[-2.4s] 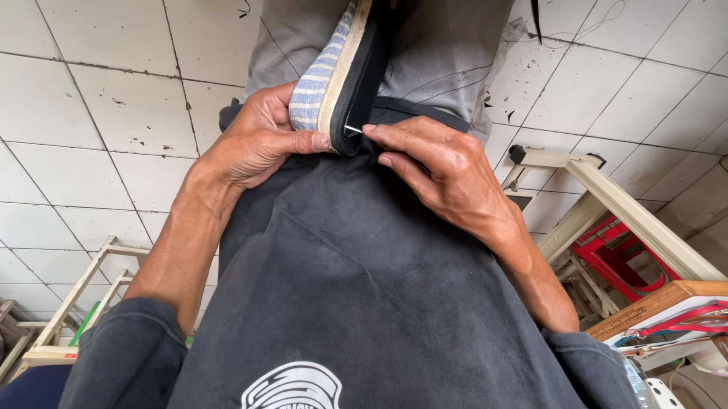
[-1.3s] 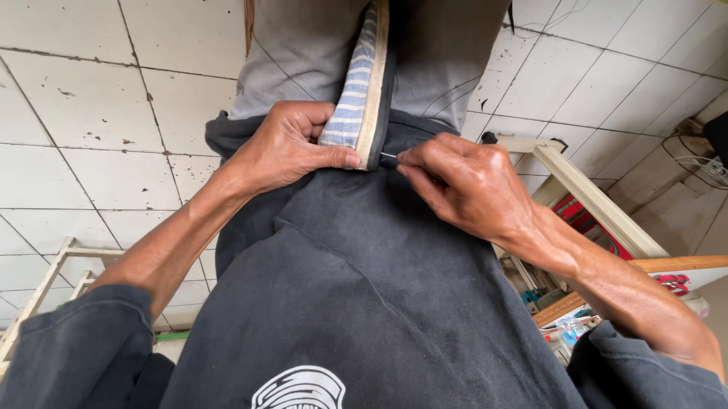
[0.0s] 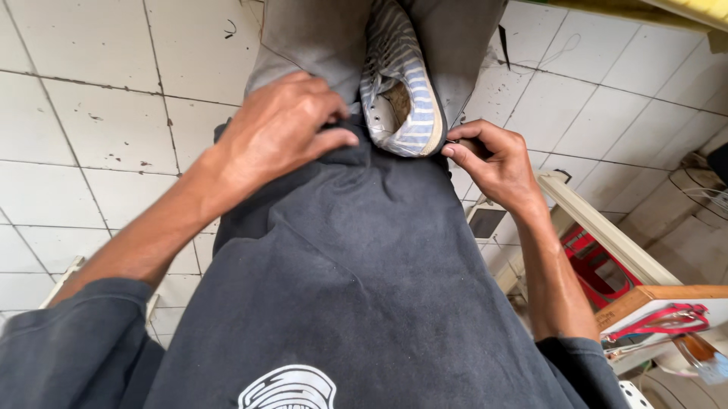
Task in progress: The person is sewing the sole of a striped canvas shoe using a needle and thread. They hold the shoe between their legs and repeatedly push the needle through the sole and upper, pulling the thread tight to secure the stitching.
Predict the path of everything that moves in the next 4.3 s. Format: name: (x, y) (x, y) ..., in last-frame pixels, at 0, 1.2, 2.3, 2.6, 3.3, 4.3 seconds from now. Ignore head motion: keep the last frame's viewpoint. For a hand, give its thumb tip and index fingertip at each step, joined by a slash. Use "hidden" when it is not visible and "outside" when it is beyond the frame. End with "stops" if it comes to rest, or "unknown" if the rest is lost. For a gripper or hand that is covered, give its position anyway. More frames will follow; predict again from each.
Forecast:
blue-and-white striped canvas shoe: (402, 82) (407, 78) (402, 88) (403, 89) (390, 102) (392, 96)
stitching awl needle: (455, 142) (455, 143) (450, 163) (451, 164) hidden (419, 162)
black sewing thread: hidden (378, 84) (287, 75) (288, 76) (288, 87) (283, 86)
left hand: (356, 155)/(343, 122) (374, 91)/(384, 105) (402, 175)/(396, 183) (402, 169)/(403, 178) (366, 166)/(375, 173) (370, 155)/(374, 160)
right hand: (445, 156)/(448, 146) (446, 154)/(449, 145) (445, 174)/(443, 162) (443, 175)/(442, 162) (411, 181)/(412, 175) (408, 174)/(415, 173)

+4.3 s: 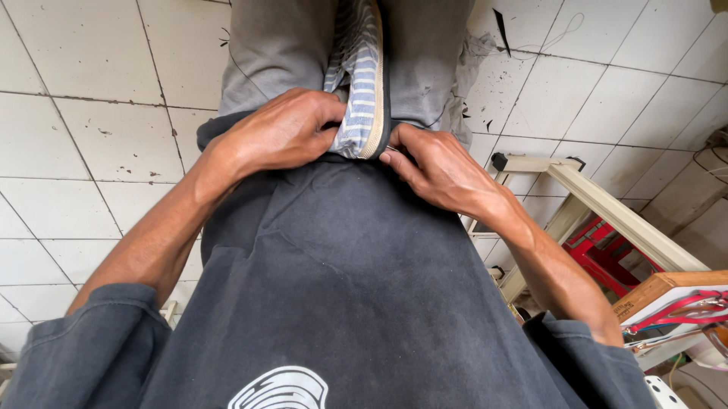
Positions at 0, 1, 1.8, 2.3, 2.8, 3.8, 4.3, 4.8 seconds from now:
blue-and-white striped canvas shoe: (361, 82) (365, 84) (364, 76) (304, 76) (298, 77) (303, 78) (300, 74) (306, 73)
stitching awl needle: (396, 149) (418, 148) (422, 162) (353, 124) (366, 133) (327, 132) hidden hidden
black sewing thread: (250, 80) hidden (404, 122) (318, 126) (323, 127) (312, 124) (439, 81) (459, 126)
left hand: (343, 144)/(348, 149) (325, 141)/(326, 137) (368, 99)/(336, 121) (272, 91)/(239, 121) (270, 94)/(246, 120) (270, 95)/(247, 120) (258, 79)/(242, 118) (263, 77)/(251, 113)
right hand: (385, 162)/(394, 161) (394, 155)/(401, 132) (399, 153)/(402, 143) (352, 136)/(333, 123) (370, 155)/(375, 139) (334, 155)/(338, 142) (640, 71)/(635, 76) (668, 189)/(667, 174)

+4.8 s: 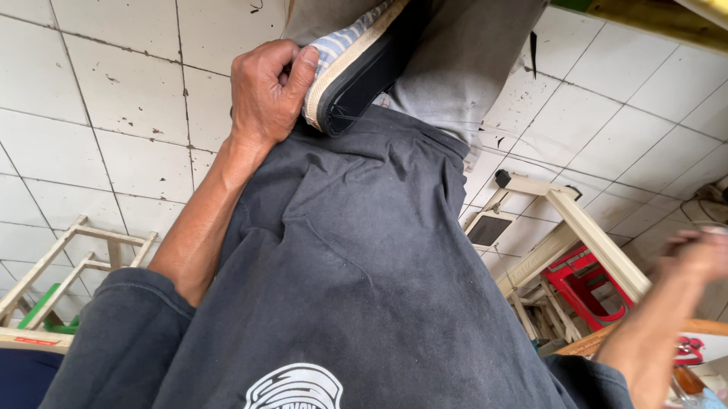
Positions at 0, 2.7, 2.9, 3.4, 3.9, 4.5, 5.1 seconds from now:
blue-and-white striped canvas shoe: (357, 61) (324, 45) (321, 46) (327, 73) (367, 75) (387, 62) (368, 49)
stitching awl needle: hidden (344, 81) (341, 85) (376, 88) (424, 95) (441, 118) (417, 95)
black sewing thread: (478, 139) (450, 117) (453, 114) hidden hidden (367, 114) (348, 101)
left hand: (314, 57)/(291, 92) (273, 5)/(264, 13) (263, 8)/(257, 16) (192, 62)/(166, 38) (355, 99)/(366, 74) (322, 136)/(364, 98) (307, 116)/(350, 84)
right hand: (668, 237)/(670, 223) (306, 72)/(312, 75) (302, 78)/(310, 82) (336, 90)/(343, 91) (382, 87)/(385, 88) (394, 107)/(404, 106) (373, 86)/(382, 87)

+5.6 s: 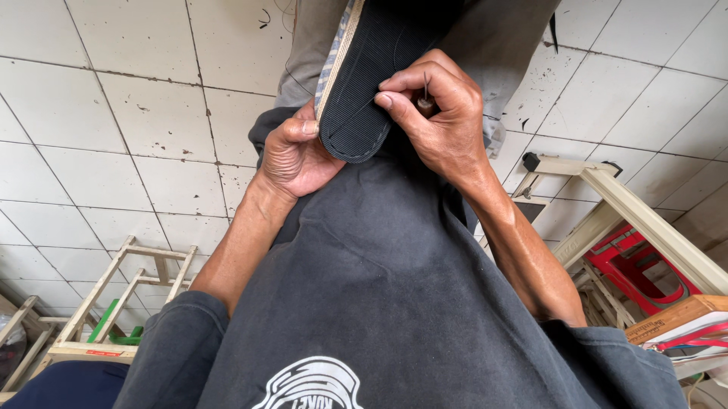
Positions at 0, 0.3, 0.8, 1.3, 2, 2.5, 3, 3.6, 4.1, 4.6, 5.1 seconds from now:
blue-and-white striped canvas shoe: (370, 66) (371, 67) (375, 69) (385, 77) (378, 83) (386, 79) (398, 67) (393, 61) (408, 60) (431, 66) (434, 67)
stitching awl needle: (425, 99) (429, 100) (493, 137) (488, 154) (391, 146) (417, 136) (428, 133) (419, 123) (435, 124) (476, 128) (479, 126)
black sewing thread: (357, 114) (361, 115) (413, 126) (447, 114) (473, 109) (473, 109) (473, 109) (473, 109) (409, 94) (336, 77) (365, 90)
left hand: (321, 134)/(360, 96) (325, 138)/(362, 100) (343, 149)/(352, 108) (360, 151)/(363, 113) (361, 151)/(362, 118) (383, 141)/(388, 102) (392, 141)/(401, 114) (391, 129)/(393, 104) (405, 133)/(406, 111) (305, 44)/(288, 38) (346, 80)/(329, 60)
right hand: (379, 96)/(388, 97) (382, 98)/(391, 98) (463, 131)/(468, 121) (472, 158)/(477, 122) (410, 174)/(398, 155) (433, 164)/(424, 141) (430, 146)/(436, 145) (417, 132)/(417, 130) (433, 139)/(434, 124) (463, 137)/(467, 135) (464, 136)/(468, 133)

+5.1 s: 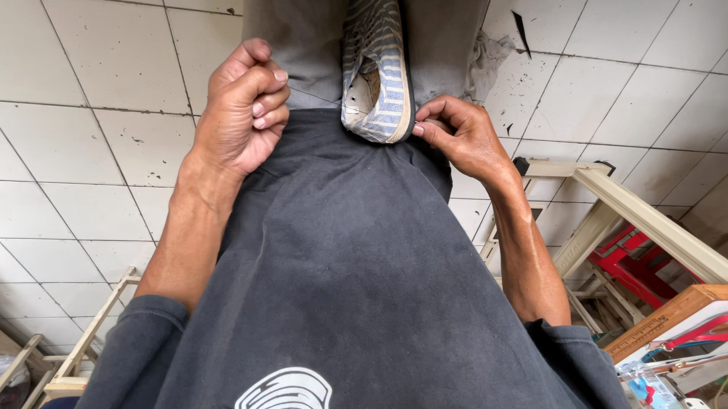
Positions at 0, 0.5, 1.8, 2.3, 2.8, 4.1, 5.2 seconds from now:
blue-and-white striped canvas shoe: (378, 70) (377, 69) (376, 62) (379, 54) (377, 59) (367, 88) (368, 90)
stitching awl needle: (428, 123) (429, 121) (433, 118) hidden hidden (401, 149) (400, 153)
black sewing thread: (309, 94) (316, 98) (317, 107) hidden hidden hidden hidden
left hand: (285, 85)/(263, 66) (209, 35)/(285, 46) (295, 116)/(292, 114) (311, 98)/(311, 105) (346, 92)/(349, 96) (367, 152)/(374, 167) (353, 159)/(346, 170)
right hand: (414, 133)/(419, 130) (416, 133)/(419, 127) (419, 132)/(420, 113) (420, 133)/(421, 110) (416, 125)/(418, 112) (392, 167)/(402, 156) (391, 170)/(402, 159)

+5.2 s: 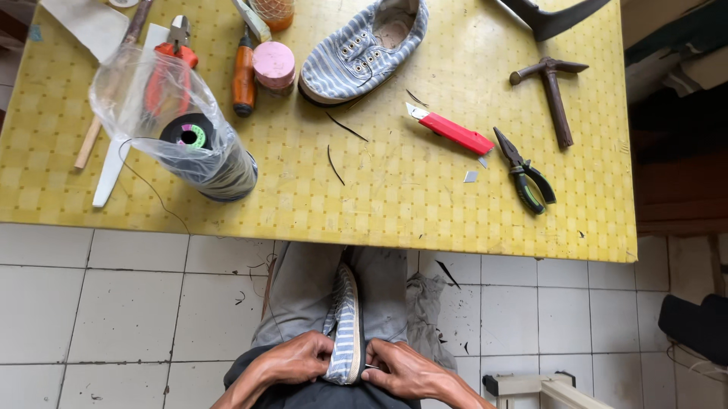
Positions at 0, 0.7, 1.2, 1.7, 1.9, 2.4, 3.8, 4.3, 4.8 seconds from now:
blue-and-white striped canvas shoe: (346, 325) (347, 321) (346, 323) (340, 319) (328, 331) (312, 322) stops
stitching awl needle: (371, 367) (386, 368) (384, 367) (385, 368) (394, 381) (331, 341) (319, 364) (317, 355) (313, 361)
left hand: (338, 375)/(334, 384) (347, 365)/(356, 372) (318, 321)/(314, 337) (341, 340)/(322, 357) (316, 355)/(290, 373) (287, 335)/(262, 353) stops
right hand: (366, 381)/(373, 373) (367, 378)/(371, 367) (369, 381)/(372, 335) (370, 376)/(371, 370) (378, 390)/(383, 388) (335, 350)/(319, 336) (325, 377)/(323, 370) (321, 369)/(319, 359) (317, 374)/(316, 364)

